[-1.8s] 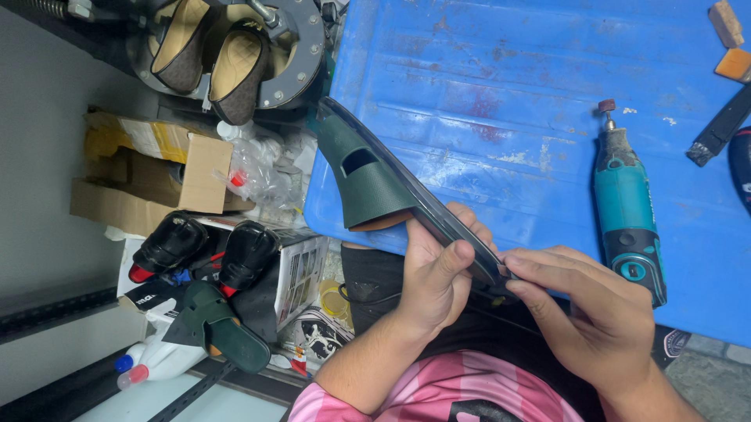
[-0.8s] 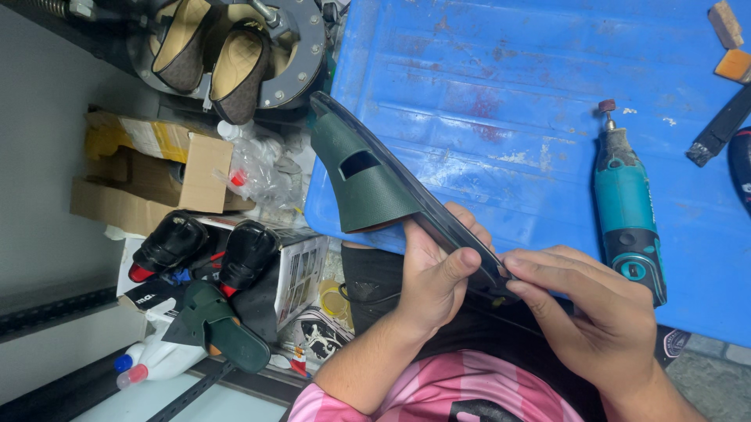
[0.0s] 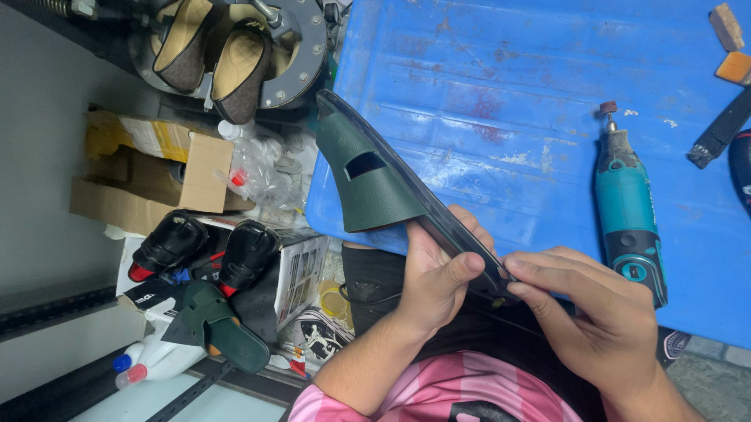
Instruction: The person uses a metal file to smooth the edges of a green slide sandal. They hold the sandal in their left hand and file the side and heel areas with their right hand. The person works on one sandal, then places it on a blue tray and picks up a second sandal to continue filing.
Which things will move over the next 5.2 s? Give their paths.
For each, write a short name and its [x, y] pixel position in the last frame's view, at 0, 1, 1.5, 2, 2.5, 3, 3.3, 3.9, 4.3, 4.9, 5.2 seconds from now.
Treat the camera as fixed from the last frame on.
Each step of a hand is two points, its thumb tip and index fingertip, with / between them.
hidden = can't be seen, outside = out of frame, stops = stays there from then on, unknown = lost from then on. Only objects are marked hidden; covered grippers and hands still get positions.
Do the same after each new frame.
left hand: [479, 260]/[453, 214] [480, 262]/[456, 211] [482, 265]/[462, 220] [482, 265]/[462, 224] [480, 270]/[462, 229] [482, 262]/[458, 217] [481, 265]/[456, 226] [481, 268]/[455, 225] [488, 275]/[465, 234] [486, 270]/[461, 223] [488, 276]/[469, 232]

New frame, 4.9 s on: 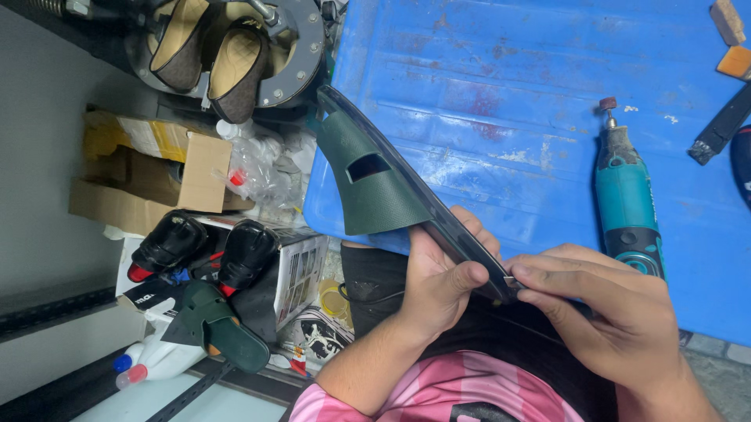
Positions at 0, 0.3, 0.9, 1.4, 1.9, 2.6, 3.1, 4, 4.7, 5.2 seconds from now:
green slide sandal: [400, 192] [400, 195] [419, 189] [444, 189] [449, 200] [441, 197] [423, 193] [429, 198] [432, 205] [434, 207]
small metal file tool: [514, 281] [512, 281] [544, 263] [548, 252] [548, 247] [551, 255] [515, 264] [493, 270] stops
left hand: [483, 272]/[458, 225] [485, 277]/[466, 233] [484, 292]/[470, 233] [481, 271]/[472, 220] [487, 289]/[489, 245] [483, 248]/[475, 227] [444, 250]/[464, 232] [451, 269]/[470, 241] [462, 266]/[475, 237] [466, 270]/[477, 250]
right hand: [527, 291]/[524, 269] [528, 289]/[524, 272] [550, 267]/[539, 247] [508, 249]/[504, 231] [516, 243]/[505, 245] [525, 254]/[516, 225] [519, 285]/[523, 261] [509, 281]/[508, 267] [504, 278]/[503, 262] [505, 277]/[505, 261]

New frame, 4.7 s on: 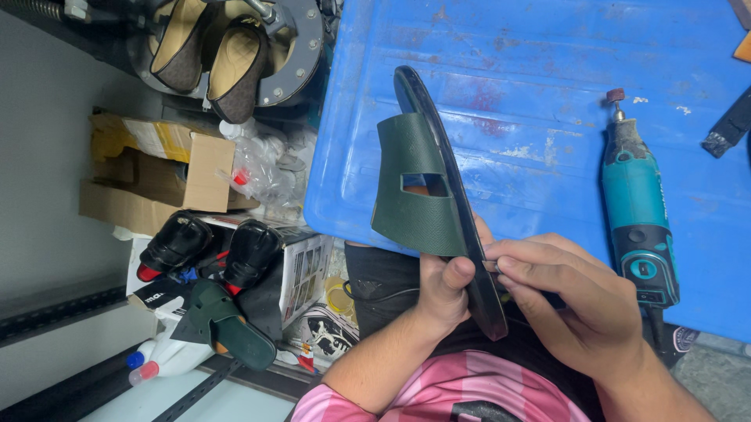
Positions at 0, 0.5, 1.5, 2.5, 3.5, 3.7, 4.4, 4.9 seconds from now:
green slide sandal: [434, 203] [436, 204] [438, 206] [442, 209] [444, 212] stops
left hand: [465, 265]/[479, 235] [469, 269]/[481, 248] [479, 274]/[483, 247] [480, 279]/[486, 255] [482, 282]/[486, 259] [483, 283]/[486, 259] stops

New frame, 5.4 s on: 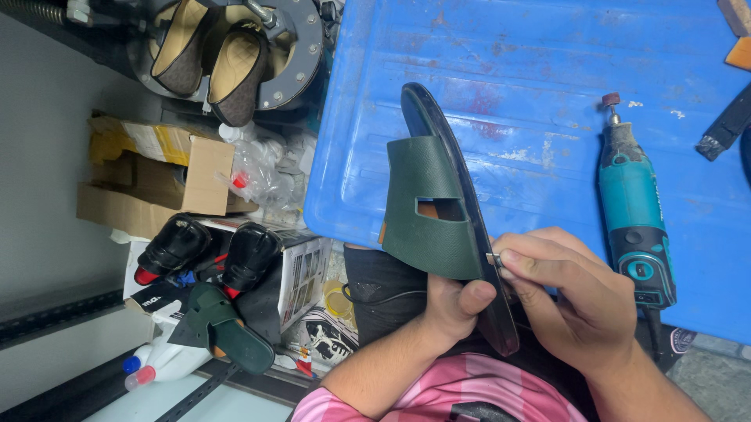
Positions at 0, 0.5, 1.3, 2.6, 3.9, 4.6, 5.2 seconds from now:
green slide sandal: [447, 220] [448, 221] [450, 222] [454, 224] [459, 228] [463, 227] [466, 229]
small metal file tool: [495, 259] [496, 258] [497, 256] [499, 254] [505, 254] [507, 251] [511, 249]
left hand: [487, 292]/[490, 263] [488, 292]/[499, 262] [491, 294]/[501, 266] [494, 298]/[507, 270] [502, 306]/[511, 284] [505, 308]/[511, 284] [509, 313]/[514, 286]
right hand: [502, 268]/[510, 255] [504, 267]/[511, 254] [505, 265]/[513, 252] [505, 260]/[515, 249] [512, 259]/[519, 250] [514, 254]/[524, 245] [516, 255]/[525, 245]

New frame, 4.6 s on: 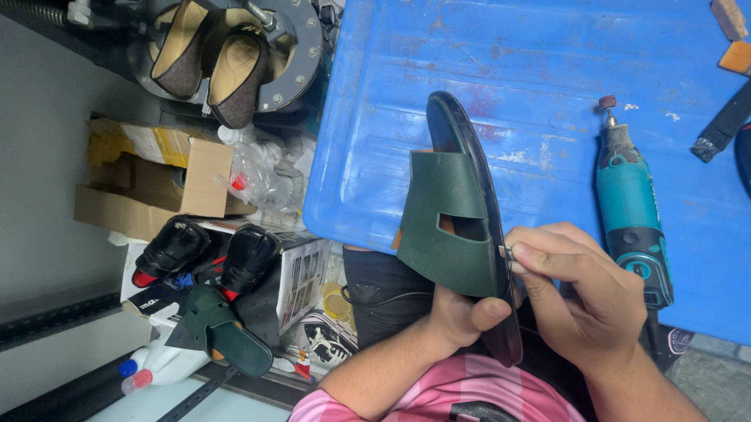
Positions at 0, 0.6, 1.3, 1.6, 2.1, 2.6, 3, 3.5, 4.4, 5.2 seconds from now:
green slide sandal: [462, 230] [466, 231] [468, 233] [465, 206] [469, 207] stops
small metal file tool: [507, 253] [510, 251] [512, 248] [498, 208] stops
left hand: [504, 310]/[510, 286] [509, 314]/[512, 288] [507, 316]/[512, 294] [497, 272]/[493, 228] [510, 275]/[462, 278] [465, 213]/[461, 180] [479, 224]/[468, 167] [477, 219]/[472, 173] [469, 185]/[452, 132] [472, 186]/[453, 139]
right hand: [513, 256]/[523, 247] [515, 256]/[525, 247] [515, 251]/[524, 244] [508, 218]/[510, 210] stops

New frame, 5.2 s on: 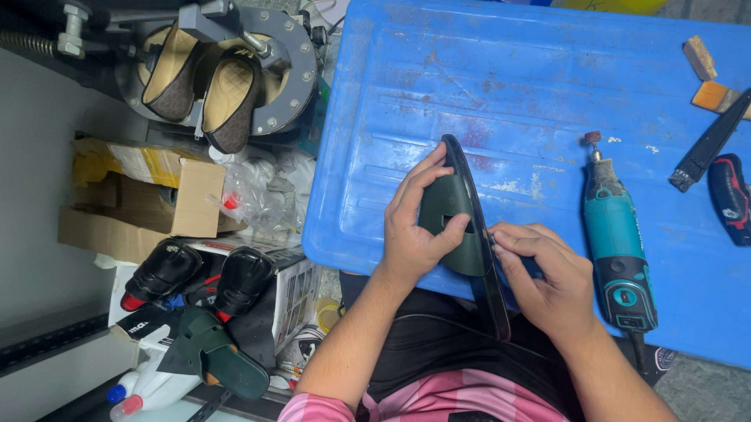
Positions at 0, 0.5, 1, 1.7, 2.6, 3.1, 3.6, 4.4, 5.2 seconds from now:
green slide sandal: [466, 234] [467, 235] [466, 237] [471, 246] stops
left hand: [468, 216]/[449, 169] [470, 217]/[451, 170] [471, 218]/[452, 171] [476, 231]/[451, 183] stops
right hand: [499, 247]/[500, 239] [503, 245]/[502, 236] [502, 244]/[503, 236] [511, 260]/[512, 250] [510, 257]/[509, 244] [508, 256]/[508, 243] [508, 254]/[508, 241] stops

